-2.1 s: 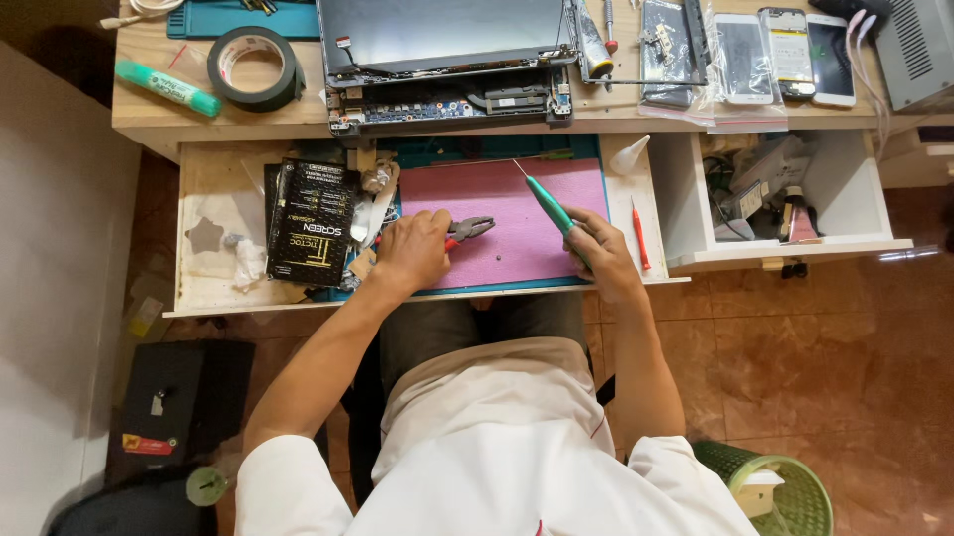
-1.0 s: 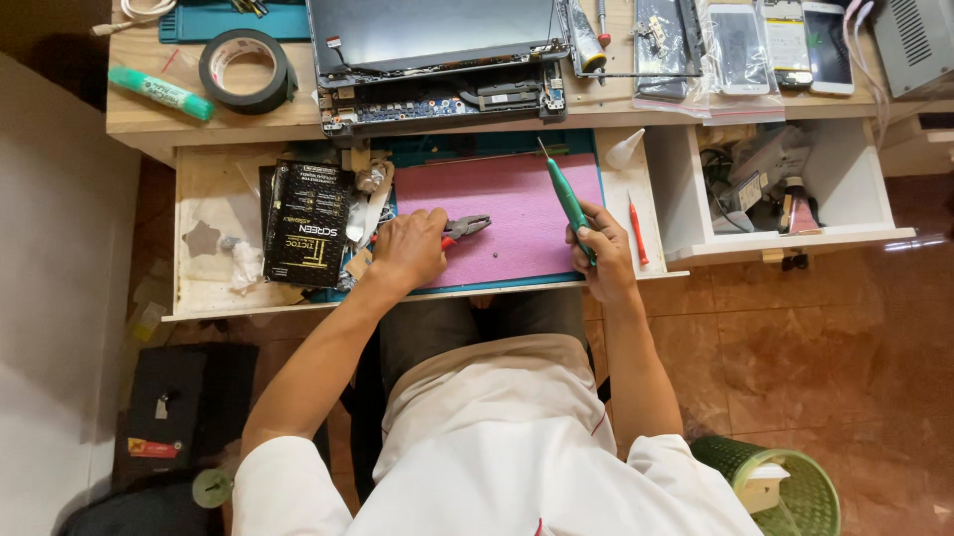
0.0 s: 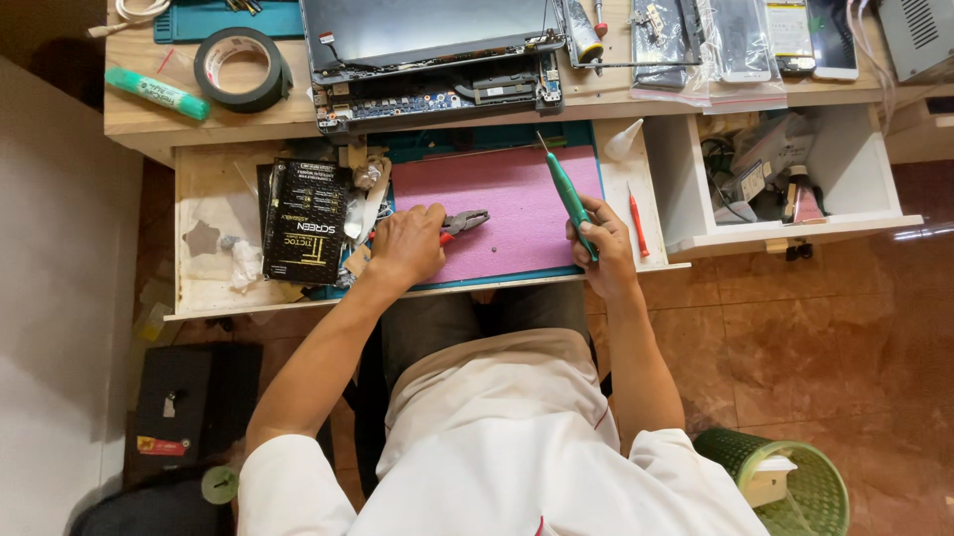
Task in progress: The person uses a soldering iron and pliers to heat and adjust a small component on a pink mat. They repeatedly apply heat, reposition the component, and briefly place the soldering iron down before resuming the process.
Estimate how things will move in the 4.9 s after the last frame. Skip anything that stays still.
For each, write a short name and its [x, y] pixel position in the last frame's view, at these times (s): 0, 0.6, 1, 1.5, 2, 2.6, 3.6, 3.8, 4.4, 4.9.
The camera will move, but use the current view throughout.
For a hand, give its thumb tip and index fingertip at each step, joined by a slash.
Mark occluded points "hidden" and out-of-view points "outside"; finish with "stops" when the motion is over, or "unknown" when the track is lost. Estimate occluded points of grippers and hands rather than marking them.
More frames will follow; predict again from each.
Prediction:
green pen-shaped soldering tool: [572, 205] [568, 225] [600, 215] [565, 183] stops
right hand: [584, 224]/[574, 195] [571, 234]/[563, 208] [571, 231]/[584, 195] [543, 193]/[542, 182] [536, 189]/[553, 186] stops

